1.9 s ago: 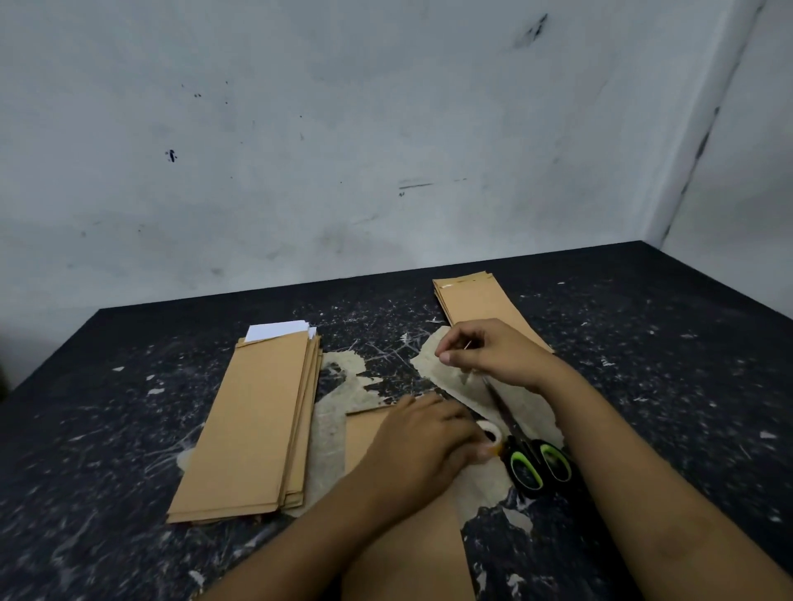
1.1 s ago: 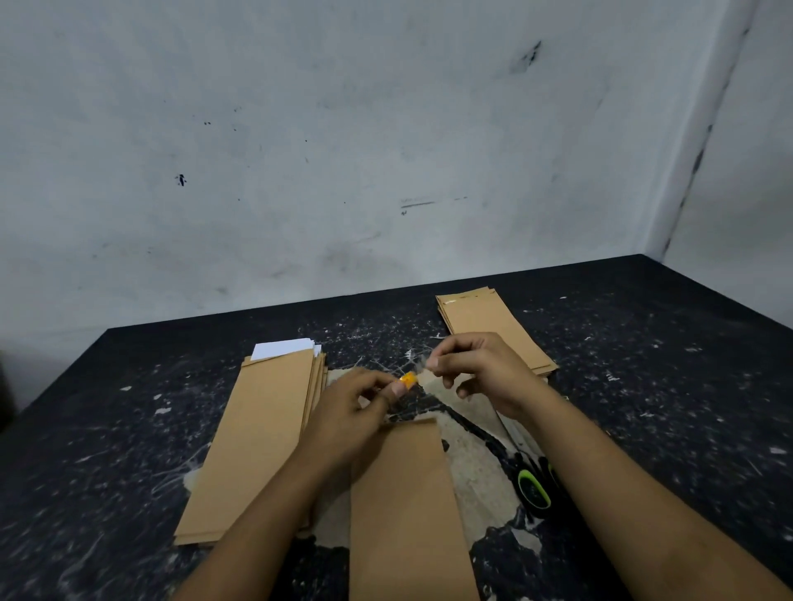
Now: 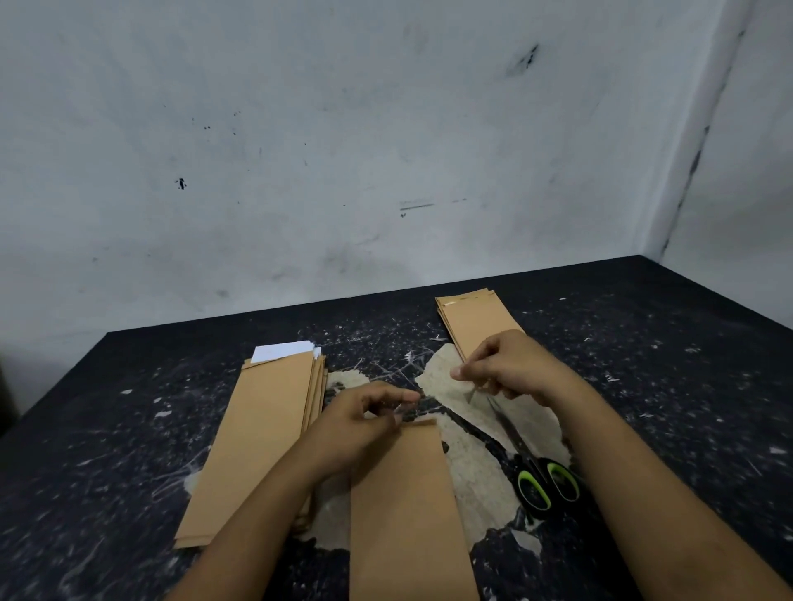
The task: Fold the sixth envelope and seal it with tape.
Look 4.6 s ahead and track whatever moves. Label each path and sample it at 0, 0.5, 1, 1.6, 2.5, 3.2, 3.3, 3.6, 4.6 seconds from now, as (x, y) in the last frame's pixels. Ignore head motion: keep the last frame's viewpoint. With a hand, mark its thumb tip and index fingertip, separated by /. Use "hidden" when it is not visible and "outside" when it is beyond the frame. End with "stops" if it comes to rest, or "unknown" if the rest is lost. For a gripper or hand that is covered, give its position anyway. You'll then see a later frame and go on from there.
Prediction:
small yellow tape roll: hidden (385, 438) (383, 436) (399, 453) (399, 448) (443, 435) (444, 440) (455, 444) (478, 474)
black and green scissors: (528, 461) (524, 459) (513, 463) (491, 452) (551, 484) (596, 504) stops
strip of clear tape: hidden hidden hidden hidden (413, 405) (432, 402) (429, 399) (424, 397) (408, 379)
left hand: (396, 412)/(420, 393) (399, 414)/(412, 386) (400, 416)/(411, 383) (415, 428)/(426, 393) (415, 426)/(424, 385) (439, 427)/(443, 384) (443, 427)/(440, 376) (431, 419)/(425, 376) (385, 381)/(386, 369)
right hand: (453, 375)/(469, 377) (540, 501)/(548, 471) (559, 485)/(517, 460) (516, 473)/(492, 452) (555, 507)/(572, 481) (425, 465)/(435, 445) (431, 466)/(438, 442) (443, 458)/(457, 433) (433, 381)/(429, 370)

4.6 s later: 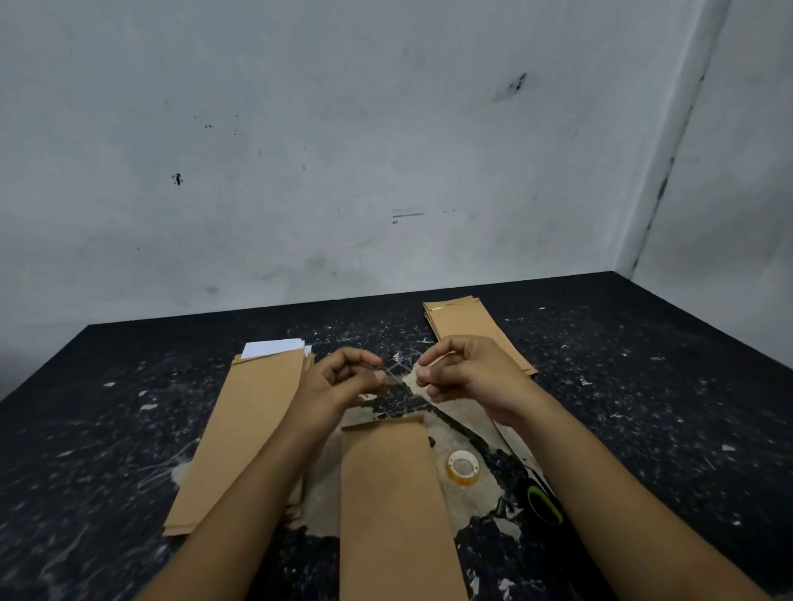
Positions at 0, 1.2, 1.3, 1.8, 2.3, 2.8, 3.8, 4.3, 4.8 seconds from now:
brown paper envelope: (398, 514) (398, 514) (398, 514) (394, 517) (402, 514) (403, 514) (407, 488) (404, 483) (410, 457)
strip of clear tape: (400, 374) (381, 409) (383, 410) (381, 426) (383, 430) (389, 430) (388, 402) (388, 396) (378, 369)
left hand: (378, 376)/(380, 365) (350, 410)/(354, 396) (351, 413)/(349, 401) (354, 430)/(341, 402) (353, 436)/(338, 406) (363, 432)/(362, 424) (375, 394)/(362, 373) (359, 389)/(341, 373) (336, 381)/(330, 363)
right hand: (424, 377)/(420, 367) (410, 405)/(412, 394) (411, 408)/(417, 393) (410, 424)/(420, 406) (414, 427)/(423, 407) (414, 427)/(425, 411) (393, 402)/(412, 374) (415, 392)/(437, 364) (417, 408)/(417, 395)

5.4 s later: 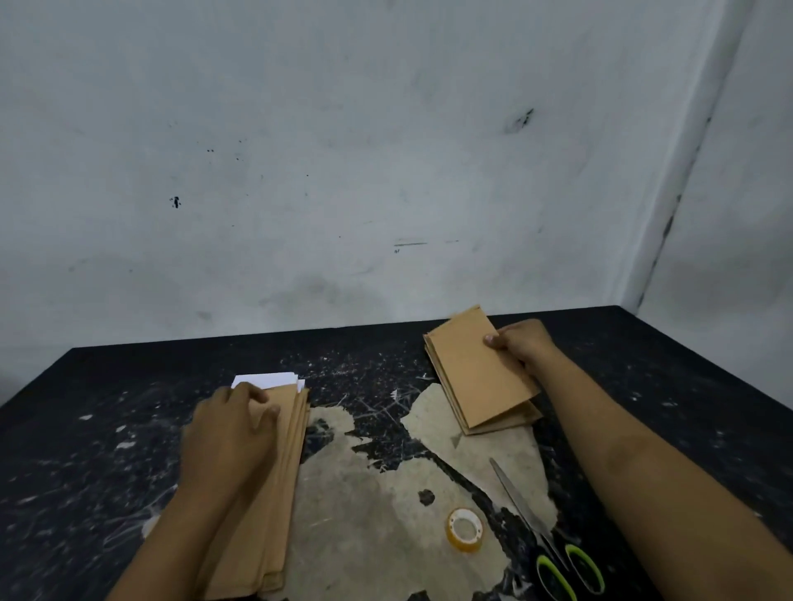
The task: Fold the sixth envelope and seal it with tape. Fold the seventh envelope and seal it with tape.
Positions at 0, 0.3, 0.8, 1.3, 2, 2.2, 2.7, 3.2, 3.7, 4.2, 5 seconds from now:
brown paper envelope: (481, 366) (478, 374) (482, 382) stops
brown paper envelope: (250, 492) (251, 478) (220, 487) (292, 544) (374, 558) (369, 565) (350, 582) (360, 566) (370, 544) (379, 548) (360, 577)
folded white paper: (264, 380) (264, 380) (261, 372) (383, 380) (385, 435) (388, 430) (416, 425) (422, 417) (439, 412) hidden hidden
left hand: (274, 409)/(264, 401) (278, 424)/(213, 422) (229, 410)/(208, 414) (337, 419)/(330, 422) (347, 412)/(364, 417) (356, 415)/(369, 426) (375, 476)/(383, 456) (376, 474)/(378, 441) (368, 490)/(373, 451) (376, 466)/(380, 453) (357, 410)/(362, 410)
right hand: (480, 339)/(489, 342) (482, 357)/(496, 361) (470, 360)/(477, 356) (396, 390)/(395, 376) (391, 447)/(387, 436) (380, 456)/(394, 429) (398, 450)/(408, 448) (400, 451)/(417, 445) (416, 445)/(427, 447) (412, 453)/(426, 461) (405, 417)/(401, 415)

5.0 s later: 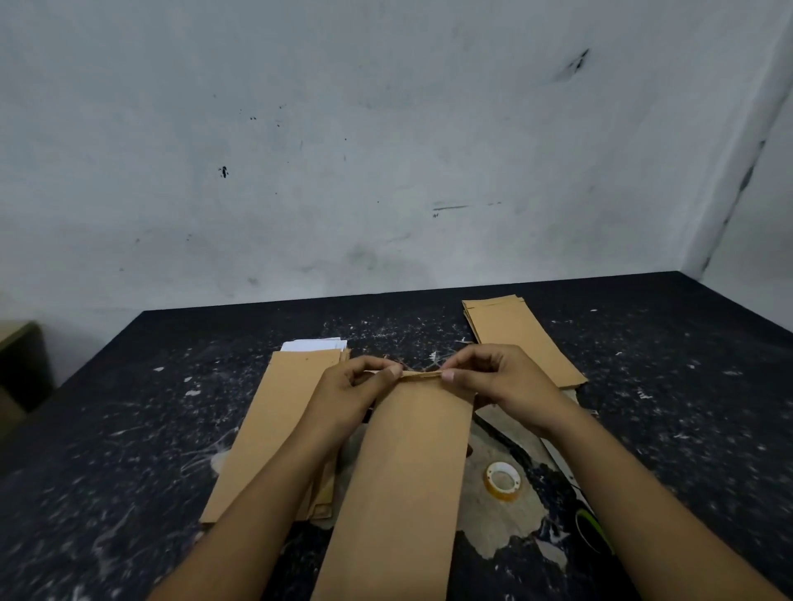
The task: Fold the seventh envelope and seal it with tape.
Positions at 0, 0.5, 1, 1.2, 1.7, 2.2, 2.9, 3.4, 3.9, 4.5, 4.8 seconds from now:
small yellow tape roll: (502, 481) (502, 481) (502, 481) (502, 481) (502, 481) (502, 481) (431, 392) (405, 393) (404, 402) (420, 422) (429, 433)
brown paper envelope: (404, 487) (412, 492) (422, 497) (431, 502) (447, 525) stops
left hand: (397, 365)/(402, 366) (401, 387)/(405, 376) (400, 401)/(400, 384) (396, 411)/(401, 399) (394, 432)/(404, 425) (500, 487)/(508, 456) (419, 391)/(428, 395) (438, 384)/(417, 400) (434, 408)/(428, 396) (440, 413)/(456, 405) (470, 434)/(481, 416)
right hand: (444, 374)/(440, 372) (440, 397)/(436, 393) (438, 399)/(432, 397) (438, 410)/(439, 399) (442, 424)/(449, 409) (469, 376)/(477, 382) (450, 380)/(439, 379) (466, 361)/(468, 367) (480, 364)/(481, 366) (540, 438)/(551, 431) (589, 534)/(596, 499)

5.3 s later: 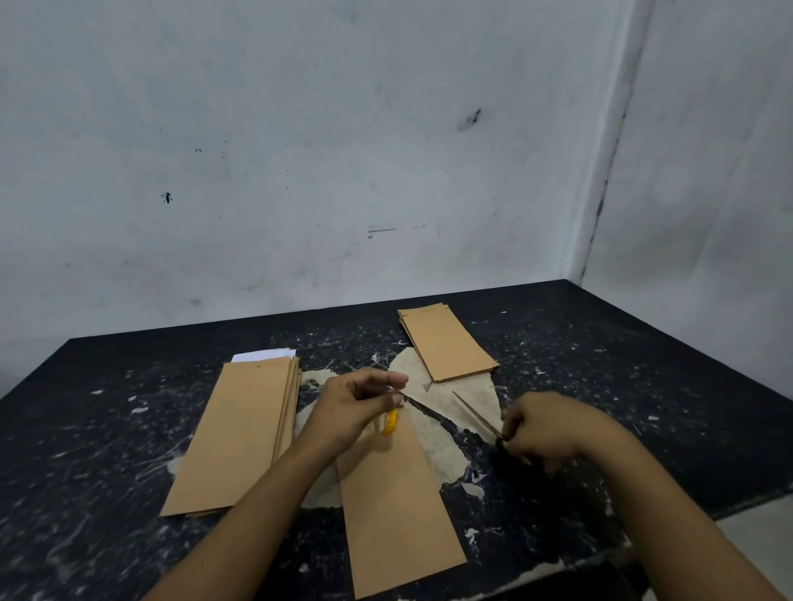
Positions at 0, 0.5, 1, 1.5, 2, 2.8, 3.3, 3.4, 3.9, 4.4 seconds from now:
small yellow tape roll: (387, 421) (382, 428) (387, 432) (379, 432) (381, 433) (404, 415) (430, 431) (434, 441) stops
black and green scissors: (499, 436) (475, 430) (461, 421) (489, 423) (498, 440) (497, 449) stops
strip of clear tape: hidden hidden hidden (394, 389) (391, 390) (391, 376) (376, 359) (374, 364) (373, 371) (376, 384)
left hand: (397, 400)/(404, 379) (394, 402)/(402, 380) (399, 406)/(407, 383) (391, 413)/(397, 379) (391, 413)/(398, 380) (404, 401)/(393, 356) (379, 370)/(371, 349) (371, 366)/(367, 355) (367, 370)/(362, 360) (355, 388)/(361, 384)
right hand: (515, 446)/(508, 446) (512, 448)/(479, 434) (483, 441)/(463, 428) (508, 429)/(492, 429) (499, 462)/(517, 445) (388, 431)/(401, 409) (415, 450)/(440, 418) (420, 461)/(447, 423) (387, 375)/(379, 380) (394, 383)/(394, 380)

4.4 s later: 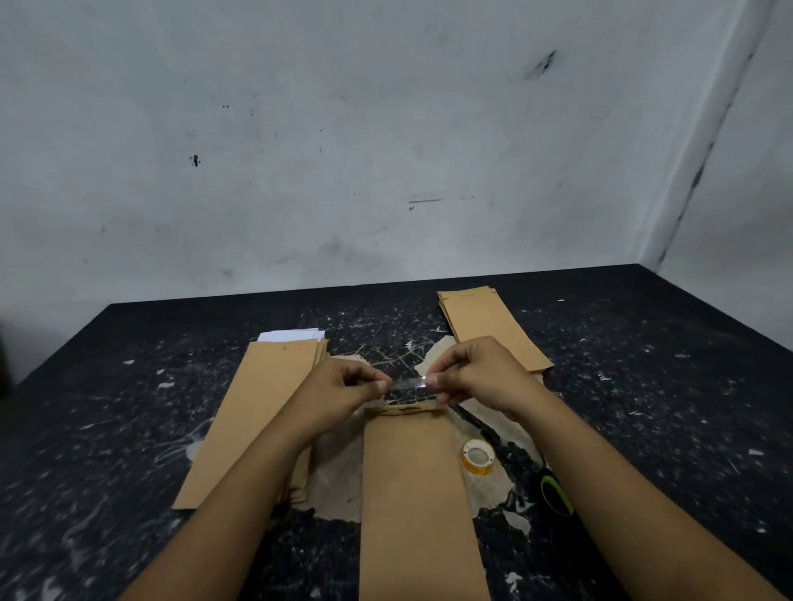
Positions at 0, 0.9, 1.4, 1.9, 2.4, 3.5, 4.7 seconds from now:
brown paper envelope: (418, 499) (416, 506) (417, 506) (417, 507) (419, 495) (408, 478) (491, 326)
strip of clear tape: (409, 383) (409, 408) (409, 416) (410, 422) (403, 409) (402, 387) hidden
left hand: (385, 385)/(391, 381) (383, 410)/(385, 398) (387, 416)/(385, 403) (389, 417)/(385, 407) (390, 407)/(384, 396) (361, 389)/(349, 372) (266, 352)/(251, 349)
right hand: (430, 383)/(430, 379) (444, 410)/(438, 409) (439, 418)/(436, 415) (432, 419)/(449, 402) (416, 404)/(413, 408) (446, 392)/(430, 364) (510, 320)/(514, 317)

